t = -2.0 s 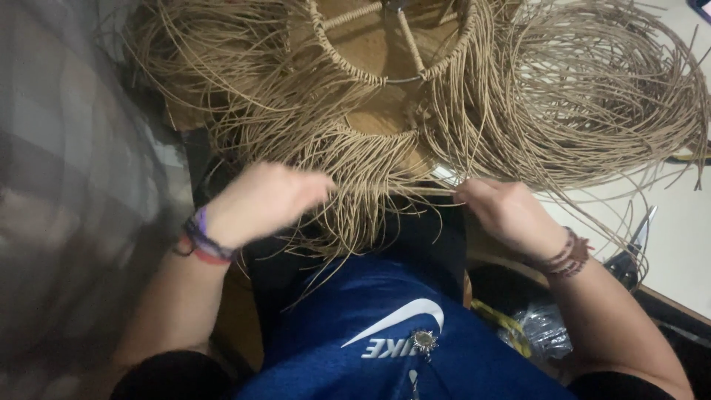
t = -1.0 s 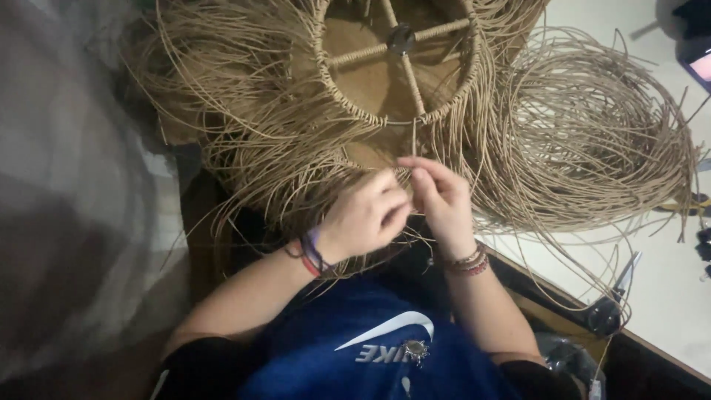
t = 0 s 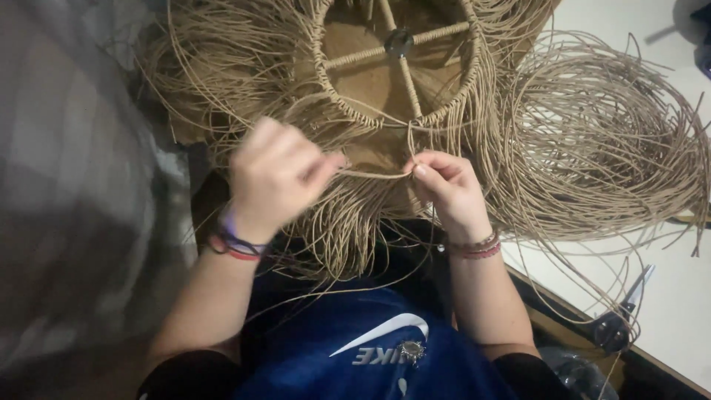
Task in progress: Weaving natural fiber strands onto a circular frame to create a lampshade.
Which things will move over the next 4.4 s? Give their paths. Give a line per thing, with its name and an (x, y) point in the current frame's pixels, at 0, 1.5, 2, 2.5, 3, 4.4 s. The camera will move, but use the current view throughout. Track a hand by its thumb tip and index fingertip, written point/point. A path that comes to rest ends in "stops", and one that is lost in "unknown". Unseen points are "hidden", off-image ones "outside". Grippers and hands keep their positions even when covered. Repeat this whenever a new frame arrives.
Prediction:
tan fiber strand: (389, 176) (392, 158) (388, 150) (388, 150) (385, 149) (377, 127)
left hand: (342, 156)/(320, 168) (394, 175)/(416, 97) (367, 181)/(387, 197) (325, 14)/(332, 65) (291, 45)/(321, 109) (349, 157)/(362, 128)
right hand: (413, 167)/(404, 168) (397, 171)/(392, 164) (393, 163)/(387, 158) (398, 168)/(398, 174) (392, 171)/(391, 175) (386, 130)/(392, 123)

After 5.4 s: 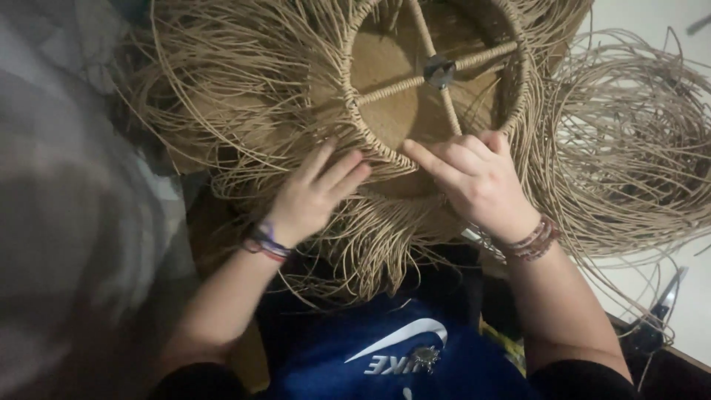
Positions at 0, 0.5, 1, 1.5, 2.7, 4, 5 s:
left hand: (345, 181)/(369, 165) (336, 189)/(336, 160) (344, 138)/(344, 134) stops
right hand: (435, 170)/(413, 149) (428, 193)/(390, 176) (453, 140)/(425, 127) (414, 120)/(372, 115) (394, 134)/(378, 128) (408, 137)/(383, 135) (410, 147)/(400, 145)

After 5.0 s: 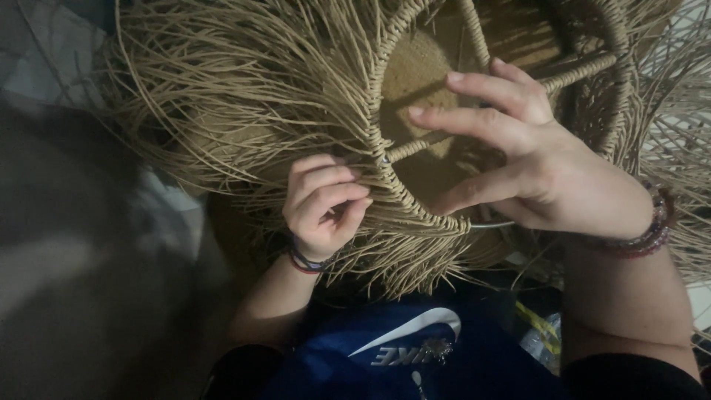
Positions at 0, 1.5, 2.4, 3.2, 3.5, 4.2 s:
left hand: (365, 198)/(364, 190) (366, 197)/(363, 188) (607, 338)/(611, 327) (687, 312)/(668, 296) outside (675, 307)/outside
right hand: (449, 210)/(438, 212) (467, 214)/(467, 227) (565, 328)/(552, 307) (614, 370)/(607, 360) outside (689, 329)/(700, 323)

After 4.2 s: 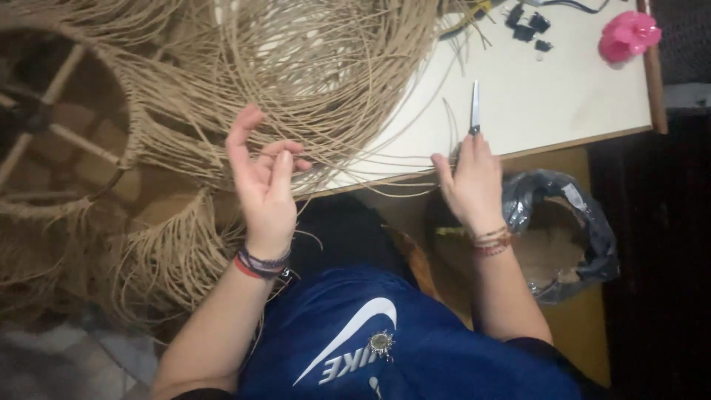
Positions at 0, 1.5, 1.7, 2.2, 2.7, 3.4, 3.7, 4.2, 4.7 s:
tan fiber strand: (322, 167) (336, 109) (298, 170) (279, 178) (238, 265) (172, 278) (178, 281) (241, 290) (246, 297)
black-handled scissors: (474, 136) (476, 99) stops
left hand: (283, 151)/(257, 116) (192, 94)/(205, 75) (248, 131)/(269, 140) (331, 226)/(338, 228) (93, 217)/(130, 199) (163, 289)/(189, 268) (162, 283)/(204, 279) (229, 313)/(219, 273) (264, 334)/(204, 276)
right hand: (436, 152)/(465, 141) (362, 155)/(349, 169) (331, 174)/(322, 191) (266, 135)/(245, 132) (298, 280)/(298, 293) (223, 302)/(229, 319) (233, 296)/(231, 298) (262, 289)/(259, 291) (252, 301)/(251, 293)

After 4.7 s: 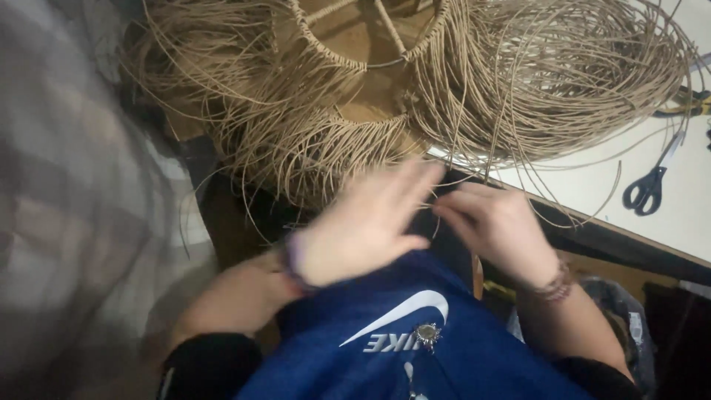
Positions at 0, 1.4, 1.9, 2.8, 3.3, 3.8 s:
tan fiber strand: (431, 207) (416, 111) (387, 73) (389, 97) (360, 108) (368, 85)
left hand: (425, 245)/(437, 167) (404, 178)/(406, 144) (391, 97)/(380, 96) (331, 25)/outside (256, 44)/(235, 51) (333, 33)/(354, 69)
right hand: (436, 213)/(437, 207) (446, 112)/(429, 112) (400, 56)/(379, 18) (397, 118)/(392, 115) (390, 109)/(380, 114) (384, 99)/(383, 92)

